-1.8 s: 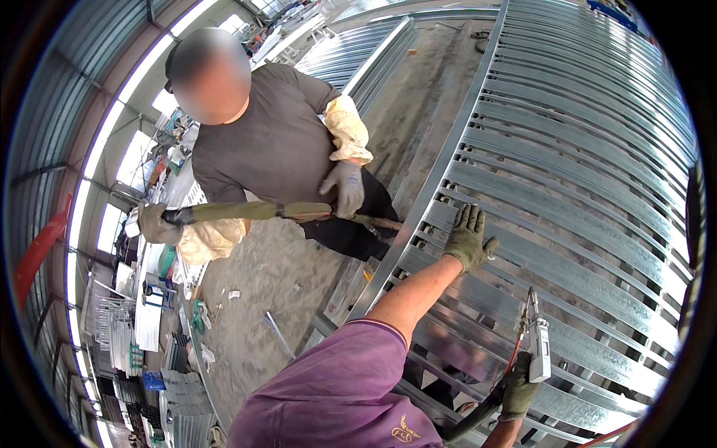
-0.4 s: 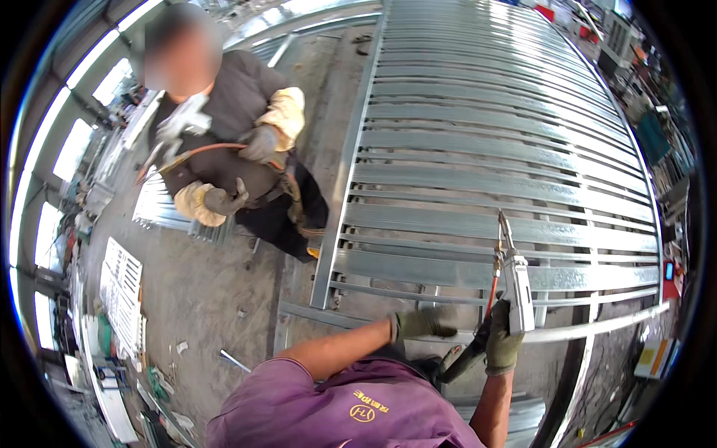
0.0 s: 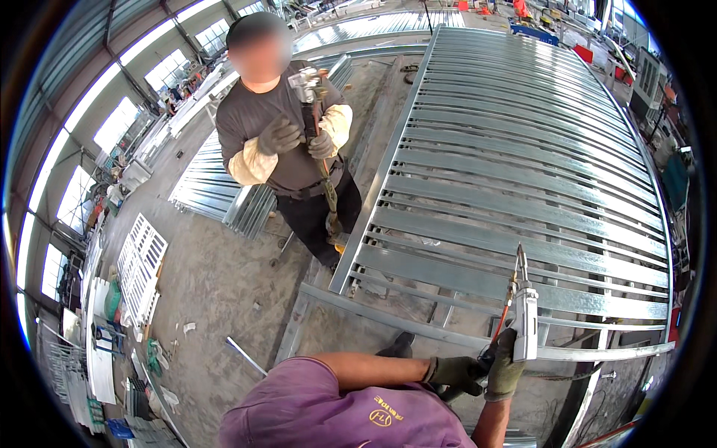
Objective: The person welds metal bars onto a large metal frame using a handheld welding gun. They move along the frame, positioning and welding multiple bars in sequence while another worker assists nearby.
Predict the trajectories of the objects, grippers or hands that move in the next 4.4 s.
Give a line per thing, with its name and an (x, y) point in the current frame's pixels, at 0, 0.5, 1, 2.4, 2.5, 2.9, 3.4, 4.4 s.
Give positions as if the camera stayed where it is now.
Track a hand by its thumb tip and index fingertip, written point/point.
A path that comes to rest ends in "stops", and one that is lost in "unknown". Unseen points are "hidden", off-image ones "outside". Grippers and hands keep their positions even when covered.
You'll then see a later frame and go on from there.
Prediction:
silver welding gun with sleeved cable: (523, 323) (545, 358) (548, 367) (576, 389) (585, 386) (556, 422) (550, 435) (621, 409)
left hand: (474, 392)/(484, 382) (488, 409)/(491, 400) (493, 422)/(508, 406) (491, 421)/(512, 405) (491, 410)/(508, 397) (473, 400)/(478, 390) (492, 407)/(488, 397) (591, 421)/(578, 413)
right hand: (504, 334)/(505, 332) (520, 368)/(525, 364) (496, 397)/(504, 387) (548, 383)/(551, 374) (559, 374)/(560, 364) (540, 395)/(539, 389) (537, 414)/(536, 408) outside/(574, 443)

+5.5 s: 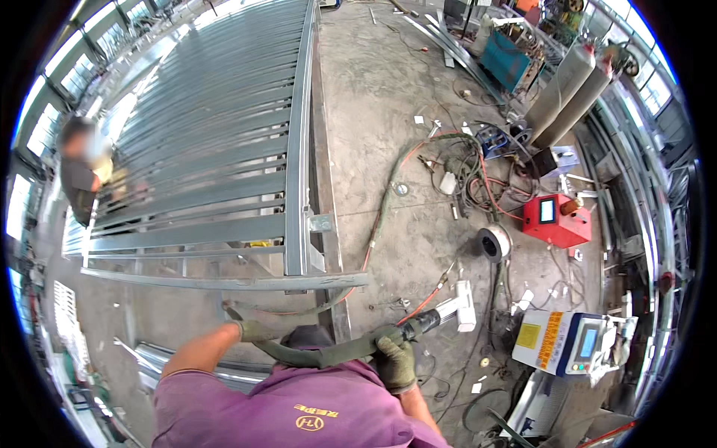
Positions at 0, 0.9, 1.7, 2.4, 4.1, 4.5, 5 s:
silver welding gun with sleeved cable: (459, 306) (480, 165) (392, 62) (406, 11) outside (267, 32) outside
left hand: (280, 341)/(280, 335) (388, 337)/(386, 339) (421, 236)/(411, 232) (360, 60)/(370, 81) (328, 50)/(331, 59) (337, 48)/(339, 56) (340, 29)/(323, 37)
right hand: (380, 340)/(375, 336) (459, 198)/(453, 201) (407, 82)/(403, 87) (401, 25)/(394, 29) outside (301, 16)/(298, 18) outside

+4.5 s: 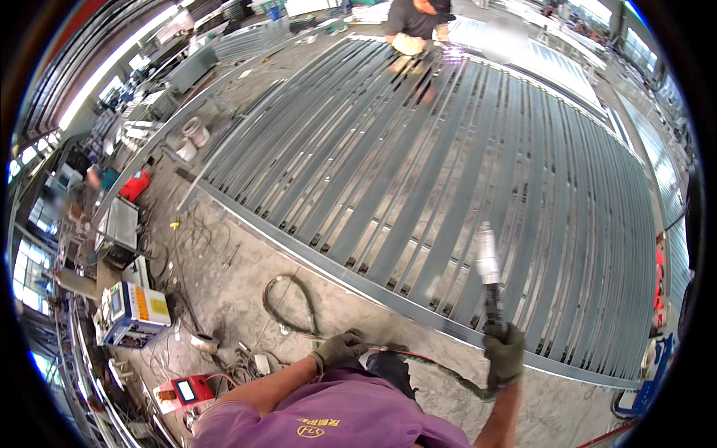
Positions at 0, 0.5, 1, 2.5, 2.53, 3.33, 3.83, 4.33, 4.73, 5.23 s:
silver welding gun with sleeved cable: (487, 260) (592, 199) (620, 319) hidden hidden (562, 305) (250, 290) (233, 275) (235, 249) (214, 242)
left hand: (368, 351)/(365, 348) (422, 389)/(442, 358) (376, 334)/(373, 324) unknown
right hand: (489, 337)/(493, 331) (527, 294)/(525, 283) (578, 329)/(558, 337) unknown

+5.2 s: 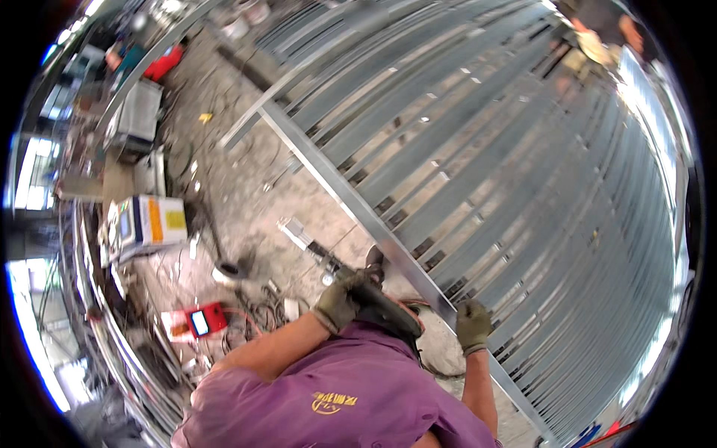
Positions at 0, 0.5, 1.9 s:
silver welding gun with sleeved cable: (296, 233) (261, 167) hidden
left hand: (359, 273)/(365, 271) (289, 186)/(290, 187) (278, 174)/(288, 172)
right hand: (460, 304)/(461, 307) (447, 296)/(467, 279) (425, 307)/(453, 292)

